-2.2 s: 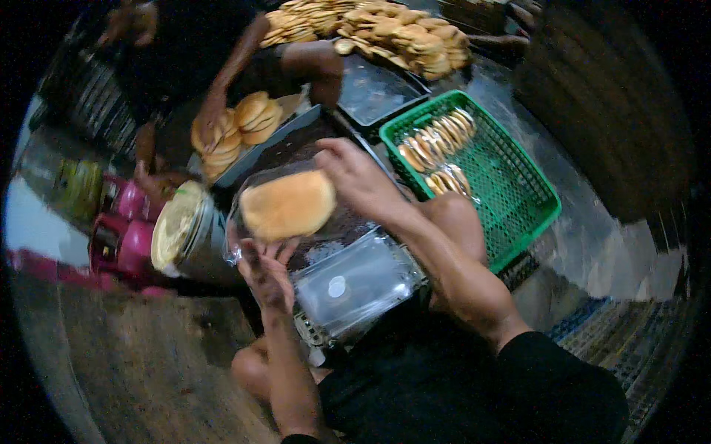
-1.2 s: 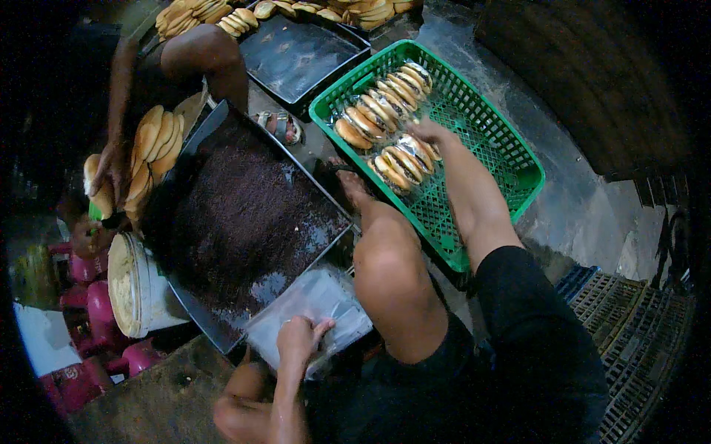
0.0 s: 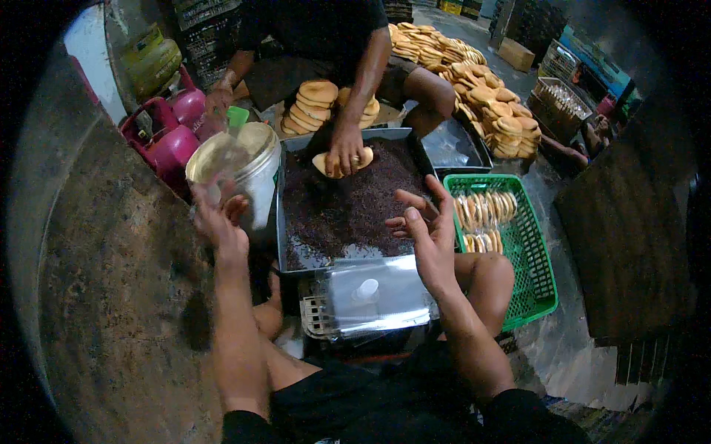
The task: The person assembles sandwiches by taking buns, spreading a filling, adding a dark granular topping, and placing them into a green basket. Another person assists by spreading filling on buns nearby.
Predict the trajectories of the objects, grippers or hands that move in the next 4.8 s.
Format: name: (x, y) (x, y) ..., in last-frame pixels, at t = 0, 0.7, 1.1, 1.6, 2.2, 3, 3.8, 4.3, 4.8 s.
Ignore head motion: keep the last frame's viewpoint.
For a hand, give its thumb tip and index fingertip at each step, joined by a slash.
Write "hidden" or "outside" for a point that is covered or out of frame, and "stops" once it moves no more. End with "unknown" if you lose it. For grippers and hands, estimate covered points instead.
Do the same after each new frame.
golden filled bun: (342, 162) (300, 200) (315, 195) (399, 211) (381, 207) (520, 239) (511, 244) stops
golden filled bun: hidden hidden hidden (345, 97) (345, 97) (345, 97) (345, 97) (345, 97) (312, 177)
clear plastic bag: (222, 178) (285, 176) (268, 184) (320, 205) (377, 211) (519, 240) (510, 245) stops
clear plastic bag: hidden hidden hidden hidden hidden (370, 303) (411, 202) (276, 182) (252, 174)
left hand: (197, 184)/(218, 180) (224, 168)/(245, 168) (210, 174)/(229, 174) (262, 191)/(277, 190) (355, 211)/(354, 206) (398, 312)/(368, 311) (389, 211)/(406, 227) (232, 176)/(240, 180) (187, 204)/(208, 197)
right hand: (412, 207)/(418, 185) (303, 231)/(313, 193) (323, 210)/(328, 195) (421, 221)/(414, 213) (425, 228)/(431, 204) (512, 251)/(522, 244) (469, 234)/(457, 233) (353, 209)/(371, 173) (322, 200)/(326, 182)

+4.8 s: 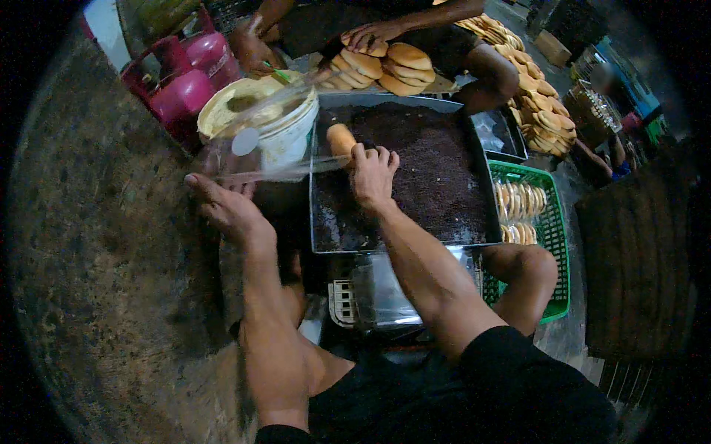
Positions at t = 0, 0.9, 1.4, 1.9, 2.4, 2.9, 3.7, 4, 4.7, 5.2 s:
golden filled bun: (342, 142) (478, 187) (540, 222) (530, 197) (543, 227) stops
golden filled bun: hidden (384, 63) (384, 63) (384, 63) (384, 63) (384, 63) (466, 202) (465, 204) (556, 266) hidden
clear plastic bag: (278, 135) (444, 176) (531, 224) (524, 197) (540, 230) (540, 230) (540, 230) (540, 230) (540, 230) hidden
clear plastic bag: hidden hidden (442, 282) (415, 284) (478, 205) (237, 169) (430, 198) (480, 211) (547, 269) hidden
clear plastic bag: hidden hidden hidden hidden hidden hidden hidden hidden (418, 286) (439, 280)
left hand: (188, 175)/(215, 163) (415, 184)/(412, 178) (462, 268)/(433, 273) (428, 297)/(407, 302) (431, 207)/(439, 216) (243, 198)/(263, 189) (325, 170)/(322, 158) (449, 202)/(430, 187) (444, 287)/(416, 290) (456, 269)/(437, 279)
right hand: (350, 169)/(357, 149) (506, 227)/(528, 200) (539, 231)/(551, 226) (528, 201)/(531, 192) (518, 242)/(503, 243) (336, 184)/(363, 154) (510, 190)/(500, 175) (521, 215)/(523, 189) (540, 270)/(550, 270) (508, 207)/(501, 189)

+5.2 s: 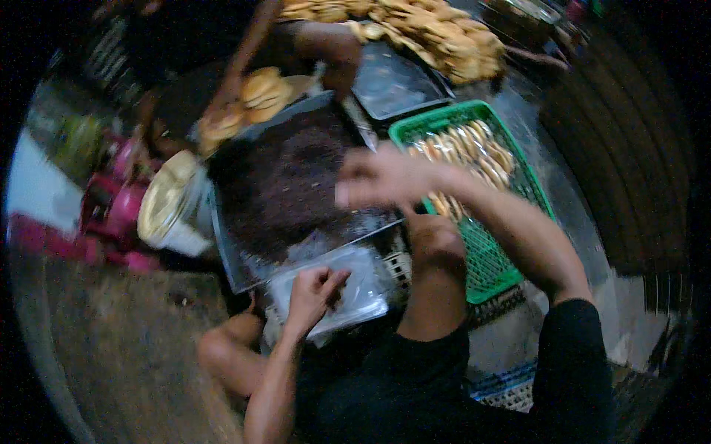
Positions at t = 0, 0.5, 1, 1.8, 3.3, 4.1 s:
clear plastic bag: (331, 289) (304, 225) (233, 211) (202, 218) (321, 290) (275, 273)
left hand: (344, 274)/(336, 286) (263, 234)/(281, 231) (165, 215)/(187, 225) (150, 235)/(162, 226) (347, 251)/(334, 268) (266, 239)/(284, 253)
right hand: (350, 197)/(358, 173) (368, 249)/(368, 236) (297, 192)/(305, 182) (300, 165)/(309, 150) (362, 183)/(368, 168) (350, 181)/(358, 168)

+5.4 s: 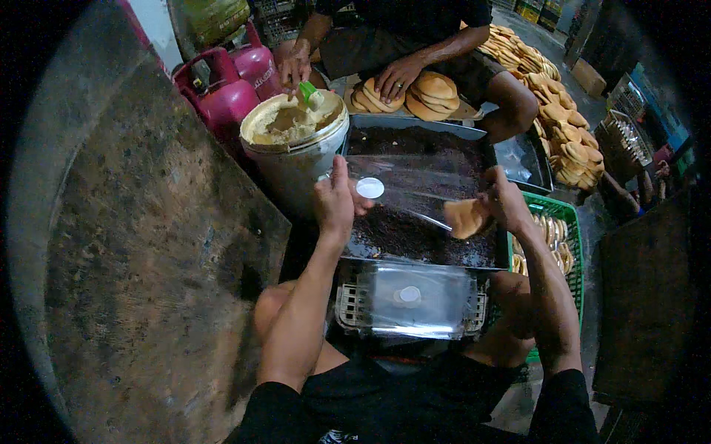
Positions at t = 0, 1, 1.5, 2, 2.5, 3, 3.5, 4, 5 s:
golden filled bun: (465, 218) (497, 201) (468, 191) (520, 194) (503, 300) (490, 317) (492, 305) hidden hidden
clear plastic bag: (405, 194) (377, 167) (446, 186) (510, 190) (500, 300) (490, 317) (492, 305) hidden hidden
clear plastic bag: hidden hidden hidden hidden (421, 298) (421, 298) (420, 301) (433, 249) (367, 149)
left hand: (332, 157)/(353, 186) (315, 152)/(334, 167) (423, 185)/(419, 165) (504, 189)/(494, 183) (433, 304)/(404, 310) (411, 319)/(386, 318) (415, 309)/(392, 315) (445, 277)/(418, 284) (293, 136)/(315, 142)
right hand: (482, 199)/(486, 177) (522, 203)/(535, 188) (505, 199)/(518, 172) (516, 227)/(537, 193) (504, 309)/(509, 308) (546, 290)/(538, 297) (499, 314)/(491, 323) (483, 254)/(476, 239) (498, 185)/(497, 183)

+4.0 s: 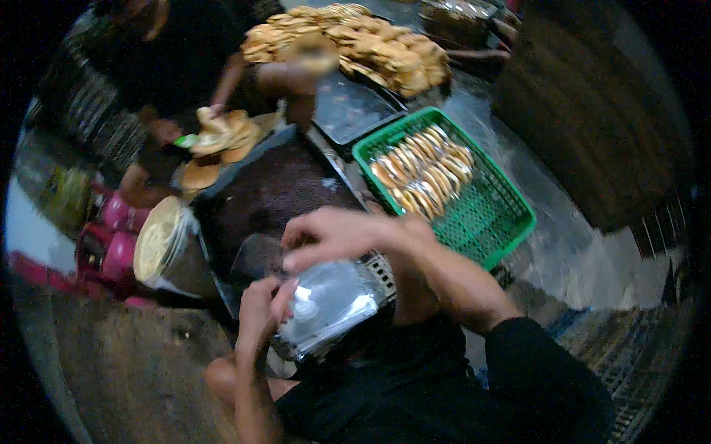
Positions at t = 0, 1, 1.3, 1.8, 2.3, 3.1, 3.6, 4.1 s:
clear plastic bag: (272, 266) (194, 227) (247, 236) (313, 292) (250, 222) (194, 247) (194, 252) (193, 245)
left hand: (296, 280)/(289, 296) (146, 260)/(165, 249) (191, 232)/(206, 238) (315, 245)/(318, 261) (192, 232)/(213, 219) (152, 281)/(166, 264) (152, 280)/(165, 267) (157, 267)/(171, 257)
right hand: (297, 246)/(300, 231) (303, 167)/(309, 162) (335, 154)/(342, 147) (333, 164)/(339, 152) (354, 173)/(358, 162) (332, 179)/(336, 162) (335, 175)/(340, 158) (346, 175)/(347, 159)

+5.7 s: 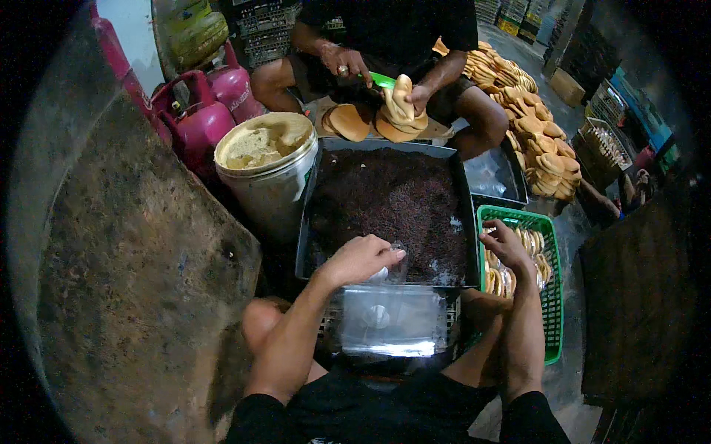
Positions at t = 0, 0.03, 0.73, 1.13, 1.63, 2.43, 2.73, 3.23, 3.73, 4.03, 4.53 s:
golden filled bun: (400, 102) (400, 102) (400, 102) (400, 102) (400, 102) (350, 190) (442, 231) (507, 241) (496, 235) (553, 261) (516, 316)
clear plastic bag: (386, 283) (386, 284) (382, 282) (309, 189) (268, 156) (260, 179) (309, 190) (397, 212) (417, 201) (491, 233) (490, 318)
left hand: (399, 253)/(387, 264) (399, 251)/(386, 262) (396, 238)/(386, 253) (265, 179)/(283, 177) (215, 186)/(231, 173) (204, 190)/(218, 184) (248, 188)/(262, 183) (311, 189)/(319, 178) (372, 212)/(379, 201) (468, 226)/(471, 221) (402, 330)/(372, 330)
right hand: (480, 236)/(485, 224) (480, 236)/(486, 225) (481, 229)/(486, 221) (480, 233)/(485, 223) (363, 237)/(370, 206) (358, 202)/(374, 188) (433, 220)/(444, 217) (479, 216)/(475, 204) (445, 249)/(458, 226) (480, 261)/(490, 229) (487, 316)/(504, 309)

